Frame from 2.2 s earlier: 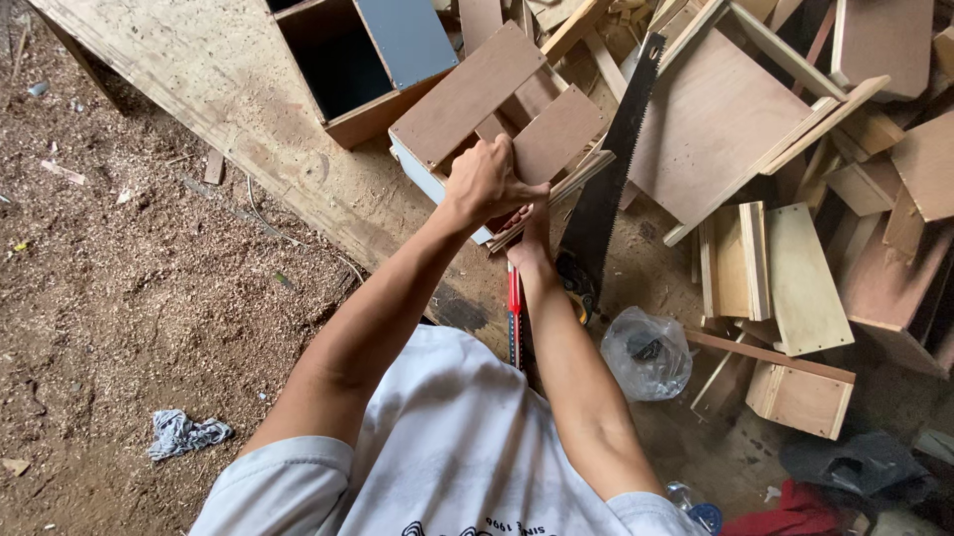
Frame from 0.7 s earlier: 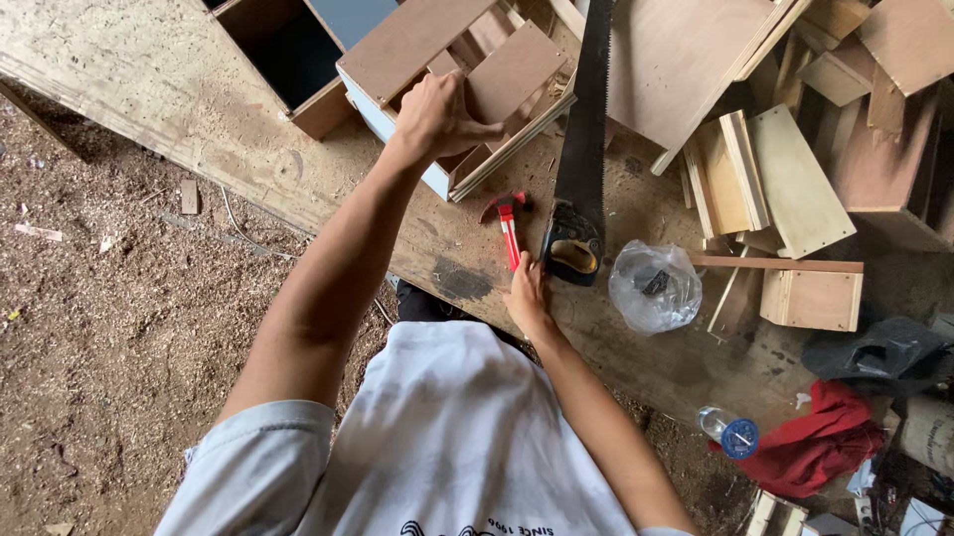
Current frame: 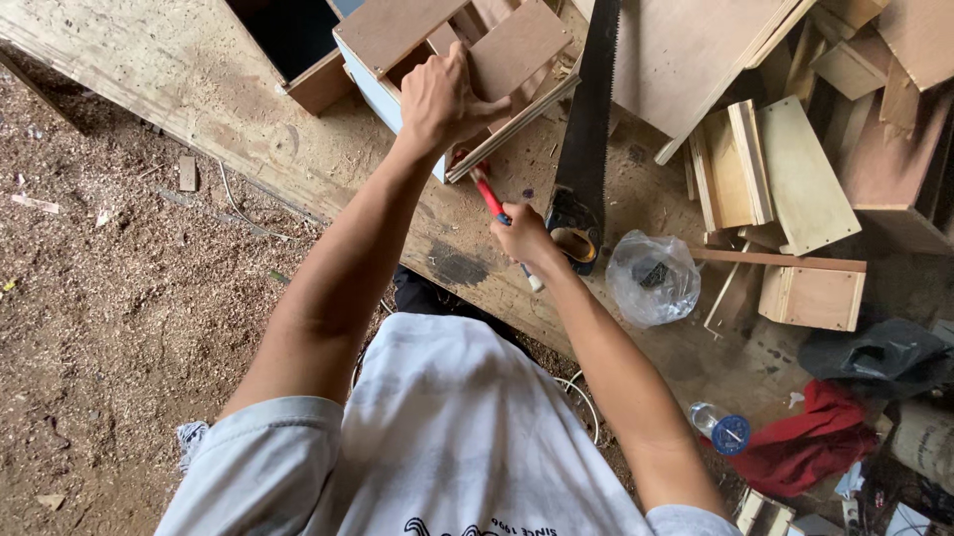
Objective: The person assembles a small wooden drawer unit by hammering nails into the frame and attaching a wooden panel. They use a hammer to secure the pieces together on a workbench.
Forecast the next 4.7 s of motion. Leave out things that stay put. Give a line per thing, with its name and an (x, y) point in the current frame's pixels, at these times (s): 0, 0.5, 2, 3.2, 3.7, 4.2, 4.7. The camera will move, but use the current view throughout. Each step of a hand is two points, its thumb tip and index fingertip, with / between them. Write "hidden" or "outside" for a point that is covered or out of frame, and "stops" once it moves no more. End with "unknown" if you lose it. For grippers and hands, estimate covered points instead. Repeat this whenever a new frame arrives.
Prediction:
red claw hammer: (492, 201) (486, 194) (479, 198) (479, 216) (474, 224) (474, 192) (439, 207)
left hand: (509, 103)/(457, 72) (500, 99)/(451, 70) (496, 94)/(448, 70) (491, 107)/(446, 77) (485, 112)/(446, 80) (477, 111)/(439, 64) (473, 94)/(428, 85)
right hand: (496, 229)/(497, 232) (494, 227)/(495, 217) (504, 243)/(502, 227) (485, 250)/(493, 260) (479, 254)/(485, 261) (501, 209)/(508, 203) (478, 229)/(501, 246)

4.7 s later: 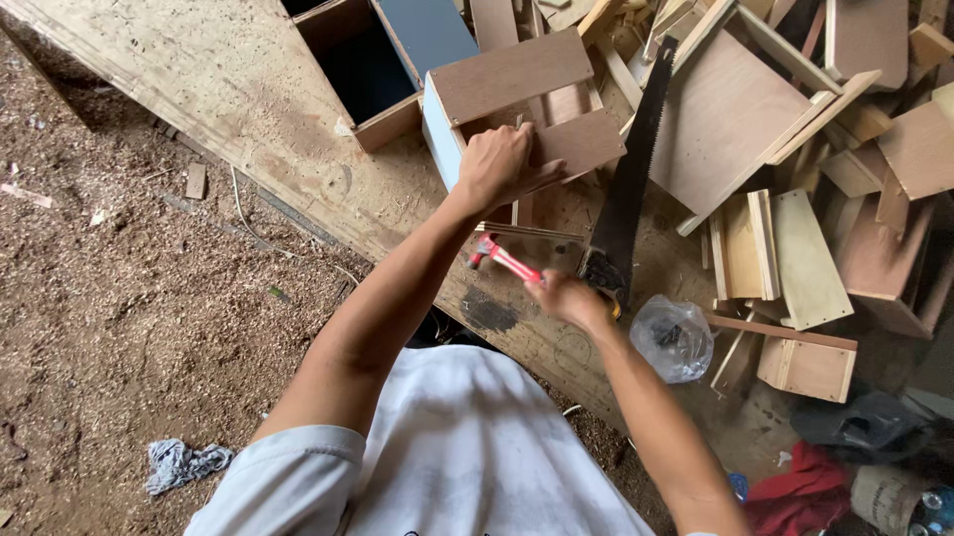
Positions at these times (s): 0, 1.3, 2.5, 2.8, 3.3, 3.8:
wooden drawer unit with light blue side: (517, 122) (515, 123) (523, 123) (524, 122) (539, 138) (539, 138)
red claw hammer: (514, 265) (563, 238) (536, 257) (558, 289) (590, 298) (596, 297)
thick plywood strip: (531, 232) (531, 232) (531, 232) (531, 232) (525, 240) (502, 259)
thin brown wooden slat: (523, 208) (523, 208) (523, 208) (523, 208) (507, 206) (489, 218)
left hand: (561, 170)/(517, 154) (518, 121)/(499, 151) (517, 120)/(497, 152) (527, 124)/(505, 140) (528, 251)/(517, 215) (497, 262)/(503, 237)
right hand: (527, 285)/(544, 303) (567, 249)/(570, 266) (544, 276)/(548, 292) (558, 318)/(567, 326) (579, 334)/(583, 340) (581, 332)/(588, 341)

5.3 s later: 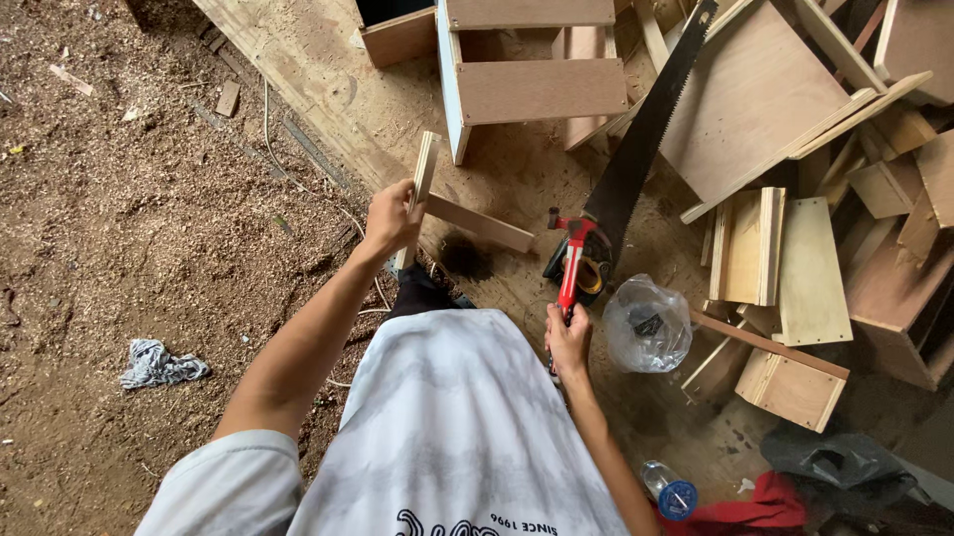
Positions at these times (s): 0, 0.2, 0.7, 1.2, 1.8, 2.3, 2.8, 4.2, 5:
red claw hammer: (571, 271) (551, 272) (546, 269) (532, 287) (542, 270) (548, 263) (554, 270) (530, 312) (559, 292)
thick plywood strip: (417, 201) (418, 206) (423, 234) (446, 216) (428, 221) (425, 233) (465, 237) (479, 199) (462, 219)
thin brown wooden slat: (480, 225) (473, 231) (439, 221) (484, 267) (455, 290) (490, 265) (518, 283) (530, 267) (530, 268)
left hand: (423, 201)/(422, 184) (416, 212)/(417, 192) (418, 237)/(441, 230) (440, 226)/(444, 207) (425, 231)/(431, 218) (429, 230)/(431, 227) (474, 227)/(477, 228) (480, 204)/(466, 214) (460, 221)/(463, 212)
right hand: (551, 304)/(557, 315) (540, 301)/(544, 310) (540, 300)/(543, 305) (527, 264)/(535, 257) (526, 317)/(548, 295) (534, 310)/(549, 296) (535, 321)/(535, 311) (533, 349)/(545, 341) (543, 330)/(547, 338)

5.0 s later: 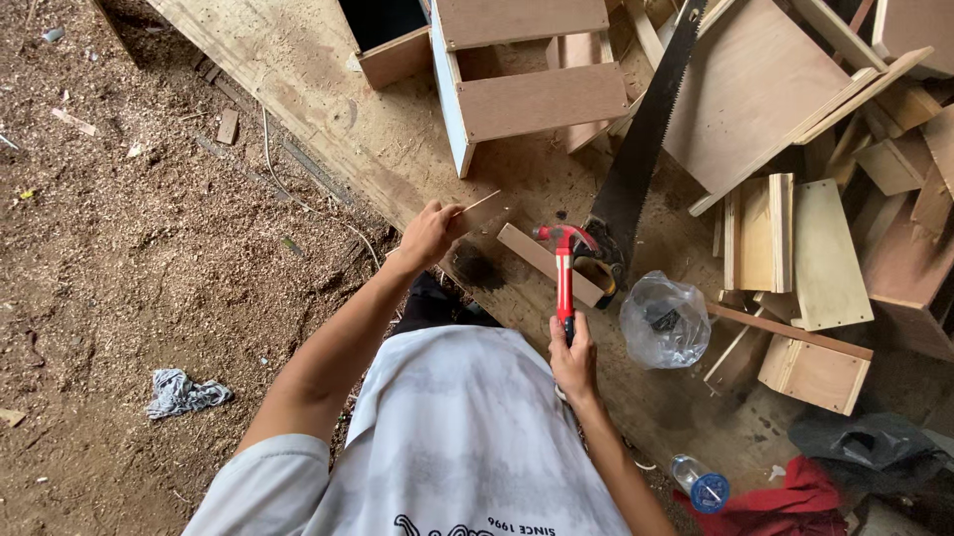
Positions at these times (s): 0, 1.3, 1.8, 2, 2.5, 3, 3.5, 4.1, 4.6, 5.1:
wooden drawer unit with light blue side: (528, 67) (511, 71) (522, 70) (522, 70) (494, 82) (497, 87) (479, 54) stops
red claw hammer: (565, 280) (537, 193) (496, 279) (485, 291) (542, 169) (507, 117) (458, 241) (441, 242) (442, 236) (441, 249)
thick plywood strip: (462, 217) (404, 199) (418, 200) (405, 185) (392, 197) (358, 183) (367, 166) (355, 148) (345, 160) (362, 179)
left hand: (459, 220)/(462, 211) (407, 210)/(432, 185) (399, 193)/(434, 192) (405, 205)/(431, 181) (408, 199)/(362, 163) (377, 197)/(388, 179) (385, 165)/(370, 136) (392, 172)/(396, 137) (385, 174)/(386, 144) (385, 162)/(382, 133)
right hand: (553, 319)/(556, 327) (539, 234)/(550, 226) (475, 319)/(477, 323) (467, 328)/(469, 337) (500, 205)/(528, 184) (464, 171)/(526, 126) (457, 269)/(455, 275) (438, 257)/(434, 279) (438, 244)/(435, 268) (437, 257)/(429, 276)

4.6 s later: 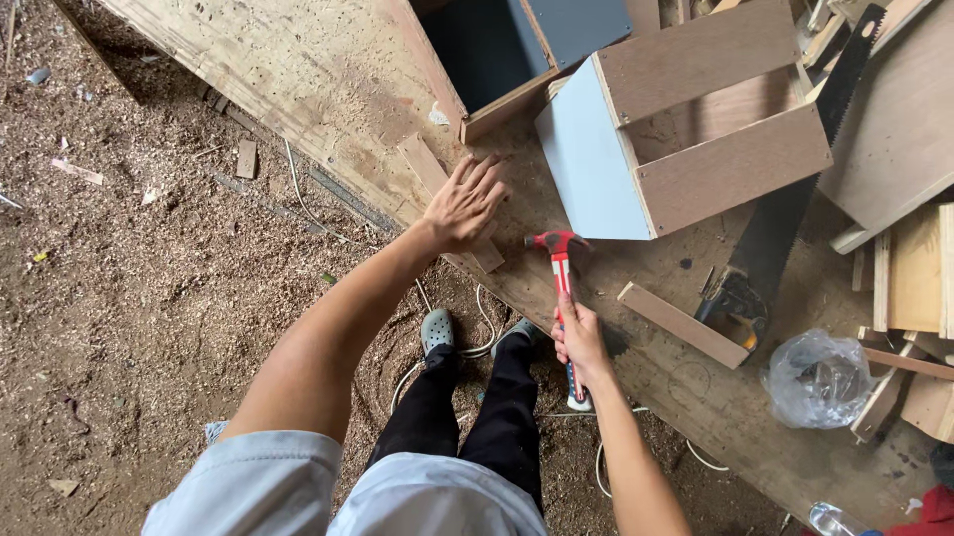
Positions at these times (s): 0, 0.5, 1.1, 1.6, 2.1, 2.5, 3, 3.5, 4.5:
red claw hammer: (563, 286) (563, 300) (544, 302) (570, 292) (567, 293) (548, 291) (550, 284) (574, 281) (534, 303)
thick plywood strip: (452, 203) (468, 222) (475, 204) stops
left hand: (497, 217)/(498, 183) (494, 203)/(492, 171) (499, 181)/(488, 159) (499, 181)/(487, 156) (500, 180)/(485, 156) (500, 179)/(484, 152) (498, 181)/(484, 155) (497, 185)/(482, 155) (498, 185)/(483, 147)
right hand: (562, 296)/(555, 320) (561, 310)/(548, 330) (548, 312)/(536, 335) (565, 304)/(554, 327) (568, 301)/(555, 324) (557, 301)/(551, 326) (556, 297)/(552, 324) (563, 296)/(554, 319) (536, 315)/(528, 338)

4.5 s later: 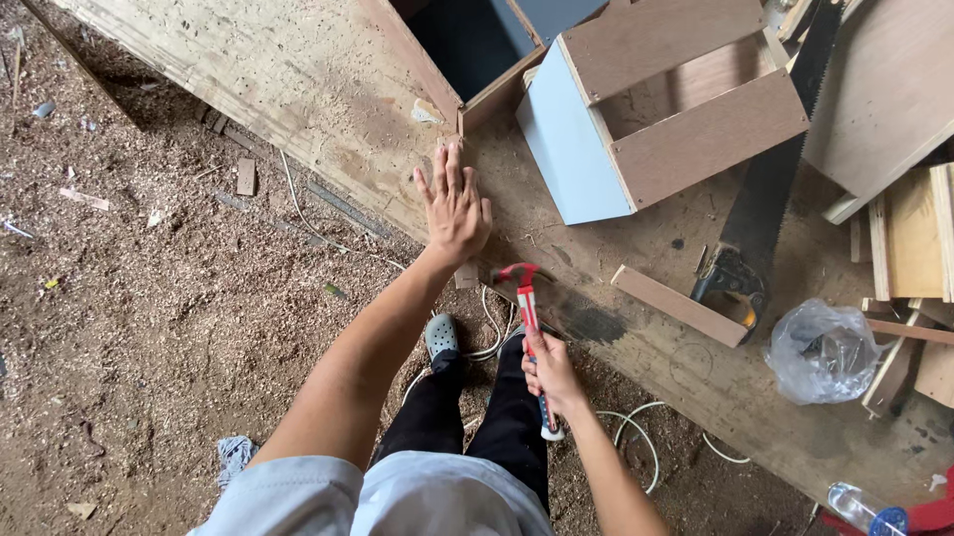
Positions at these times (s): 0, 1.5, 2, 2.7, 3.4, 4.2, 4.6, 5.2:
wooden drawer unit with light blue side: (662, 101) (652, 95) (673, 60) (675, 101) stops
red claw hammer: (529, 316) (696, 224) (705, 143) (744, 250) (606, 333) (583, 278) (565, 227) (562, 229)
thick plywood strip: (458, 217) (468, 236) (468, 244) (457, 244) (474, 211) (492, 203) stops
left hand: (483, 202)/(464, 166) (455, 236)/(410, 236) (455, 253)/(416, 256) (448, 257)/(449, 262) (482, 223)/(462, 212) (509, 199)/(489, 167) (509, 196)/(496, 188) (507, 196)/(494, 196)
right hand: (533, 327)/(527, 351) (593, 220)/(632, 227) (627, 150)/(649, 179) (681, 244)/(675, 251) (582, 350)/(577, 359) (578, 300)/(586, 314) (560, 245)/(570, 248) (555, 244)/(569, 250)

